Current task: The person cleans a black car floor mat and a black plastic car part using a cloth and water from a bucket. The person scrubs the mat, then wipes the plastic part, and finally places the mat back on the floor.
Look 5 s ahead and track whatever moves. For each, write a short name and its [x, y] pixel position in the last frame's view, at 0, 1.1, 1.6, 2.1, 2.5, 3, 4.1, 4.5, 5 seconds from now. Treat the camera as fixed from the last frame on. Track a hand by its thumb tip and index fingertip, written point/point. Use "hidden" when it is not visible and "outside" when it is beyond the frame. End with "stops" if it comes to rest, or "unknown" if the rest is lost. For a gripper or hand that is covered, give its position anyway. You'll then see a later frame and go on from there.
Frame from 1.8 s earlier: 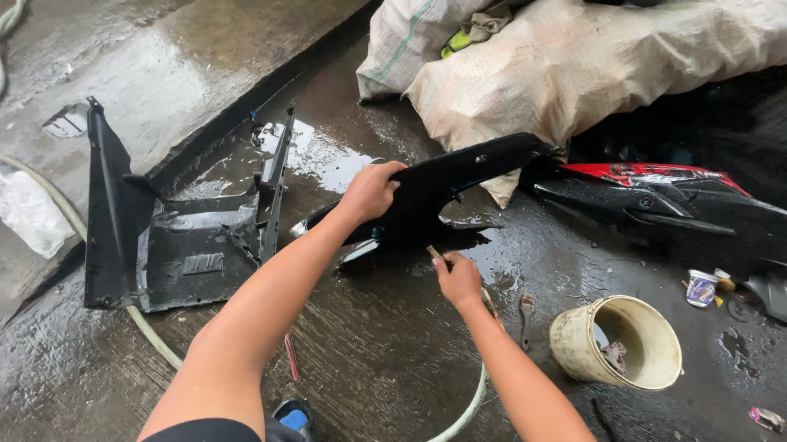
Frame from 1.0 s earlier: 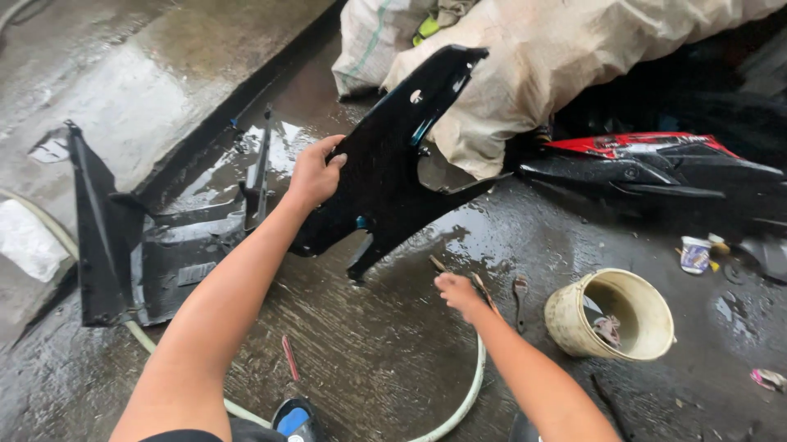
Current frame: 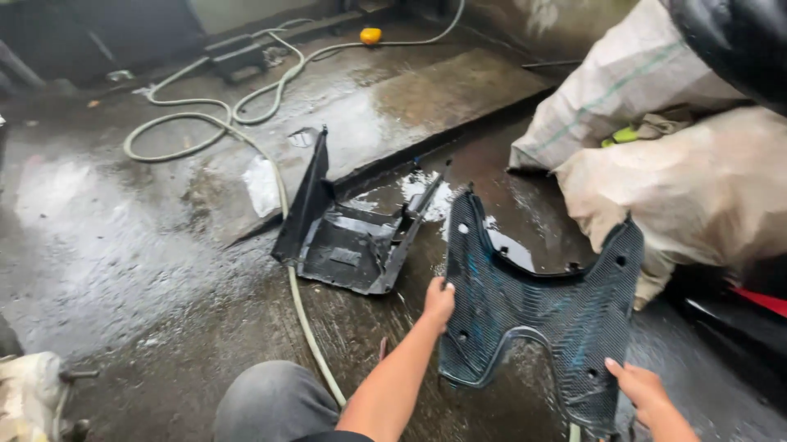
black and blue textured floor panel: [531, 304] [556, 306] [569, 313] [561, 299] [559, 291] [578, 312] [605, 386] [585, 395] [585, 395]
cream plastic bucket: outside outside outside outside outside [597, 424] outside stops
left hand: [450, 287]/[446, 279] [456, 292]/[457, 285] [466, 302]/[469, 296] [455, 294]/[459, 288] [454, 290]/[456, 284] [469, 292]/[471, 286] [540, 356]/[534, 335] [601, 314]/[603, 308] [614, 223]/[611, 221]
right hand: [611, 364]/[619, 367] outside outside outside outside outside [665, 407]/[676, 418] [605, 332]/[605, 329] [643, 215]/[644, 211]

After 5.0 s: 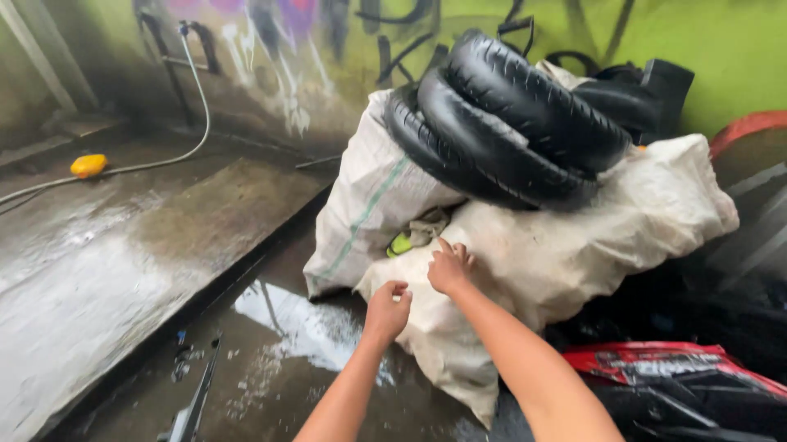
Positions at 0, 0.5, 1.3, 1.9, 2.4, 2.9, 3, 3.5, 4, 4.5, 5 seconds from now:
beige wiping cloth: [428, 227] [424, 204] outside outside outside outside outside outside outside outside outside
left hand: [409, 294]/[406, 288] [395, 281]/[394, 274] [414, 387]/[417, 363] outside outside outside outside outside outside outside outside
right hand: [431, 264]/[432, 257] [425, 226]/[433, 225] [428, 440]/[429, 378] outside/[441, 421] outside outside outside outside outside outside outside

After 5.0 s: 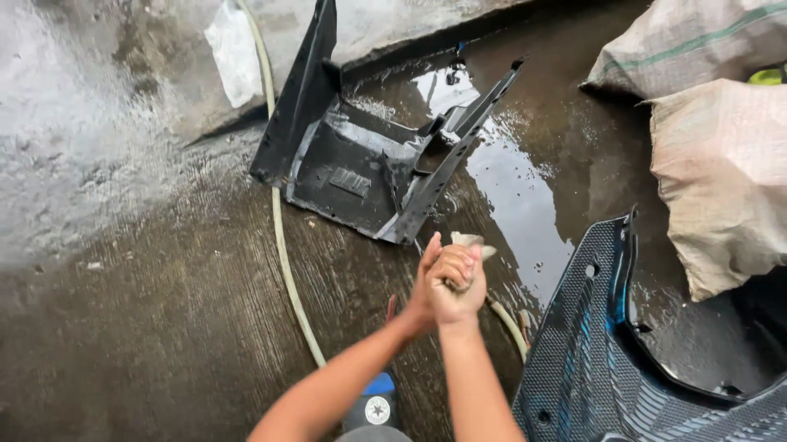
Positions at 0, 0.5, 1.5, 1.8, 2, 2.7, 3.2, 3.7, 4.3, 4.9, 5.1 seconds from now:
black and blue textured floor panel: [621, 393] [621, 393] [621, 393] [621, 393] [621, 393] [621, 393] [621, 393] [621, 393] [606, 353] [629, 360] [623, 359]
beige wiping cloth: [465, 258] [471, 248] [453, 258] [516, 227] [626, 273] outside outside outside [663, 439] [621, 383] [582, 363]
left hand: [447, 257]/[440, 222] [479, 224]/[460, 219] [453, 278]/[457, 270] [499, 232]/[498, 207] [620, 255]/[614, 234] [741, 408]/[682, 338] outside/[749, 392] [750, 428]/[721, 369] [560, 374]/[564, 369] [576, 381]/[573, 370] [573, 385]/[562, 354]
right hand: [481, 246]/[476, 259] [451, 253]/[471, 264] [469, 251]/[467, 250] [514, 266]/[538, 235] [629, 305]/[632, 287] [770, 441]/[763, 429] outside outside outside/[673, 423] [633, 410]/[627, 370] [598, 386]/[580, 351]

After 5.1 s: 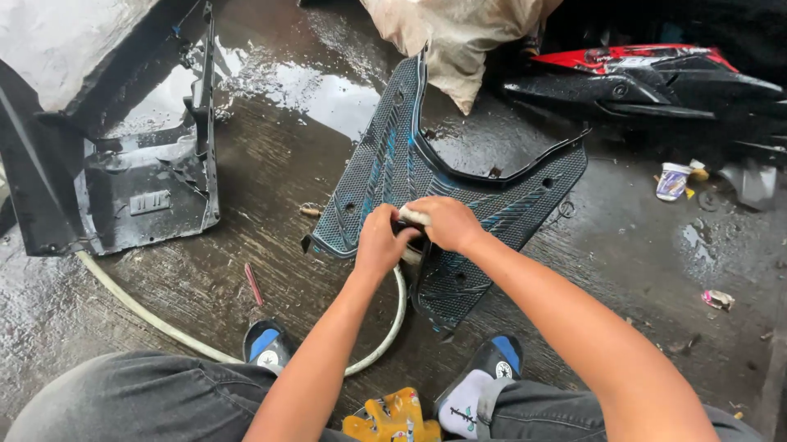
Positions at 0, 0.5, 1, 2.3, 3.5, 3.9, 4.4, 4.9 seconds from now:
beige wiping cloth: [414, 216] [426, 225] [443, 273] [435, 296] [443, 241] [444, 251] [431, 290] [443, 263]
right hand: [433, 223]/[408, 209] [442, 233]/[423, 226] [440, 273]/[436, 261] [455, 303]/[435, 301] [454, 260]/[436, 239] [460, 259]/[443, 247] [451, 300]/[425, 293] [460, 276]/[434, 264]

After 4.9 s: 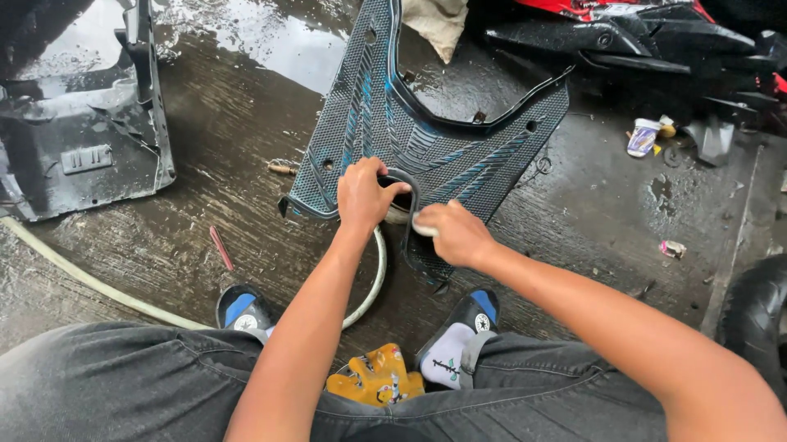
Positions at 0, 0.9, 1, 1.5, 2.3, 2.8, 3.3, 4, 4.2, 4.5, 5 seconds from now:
beige wiping cloth: [424, 226] [448, 268] [456, 265] [433, 227] [428, 199] [475, 172] [445, 198] [440, 187] [423, 189] [454, 157] [424, 171]
left hand: [407, 191]/[383, 178] [410, 191]/[385, 178] [410, 191]/[384, 177] [415, 213]/[387, 172] [413, 214]/[389, 179] [415, 216]/[391, 180] [416, 207]/[393, 176] stops
right hand: [442, 239]/[415, 228] [461, 268]/[447, 271] [468, 265]/[455, 270] [430, 241]/[417, 232] [433, 214]/[418, 200] [480, 185]/[468, 172] [455, 212]/[439, 199] [452, 201]/[432, 186] [434, 199]/[415, 187] [462, 166]/[452, 155] [437, 181]/[419, 169]

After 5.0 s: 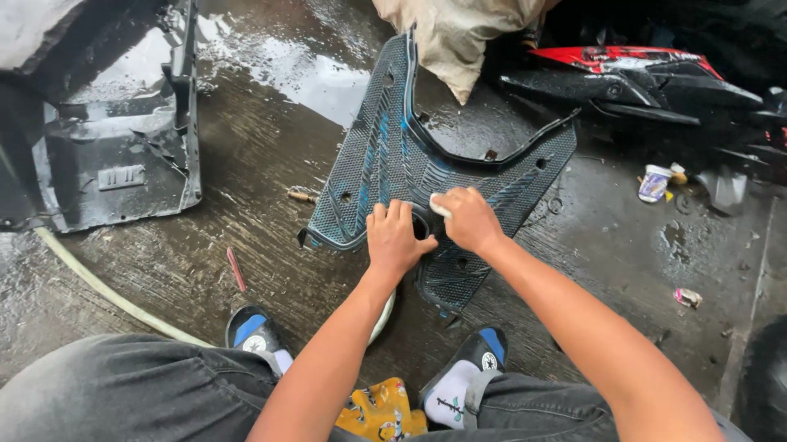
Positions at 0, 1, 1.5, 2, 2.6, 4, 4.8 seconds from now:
beige wiping cloth: [439, 205] [418, 201] [448, 232] [442, 253] [455, 302] [470, 263] [460, 298]
left hand: [429, 241]/[409, 212] [432, 241]/[403, 208] [435, 241]/[404, 209] [441, 230]/[405, 213] [445, 229]/[403, 206] [432, 243]/[406, 210] [434, 243]/[405, 209]
right hand: [451, 215]/[435, 203] [433, 204]/[407, 199] [460, 238]/[437, 228] [456, 265]/[437, 254] [471, 307]/[453, 304] [478, 270]/[465, 267] [481, 308]/[451, 305]

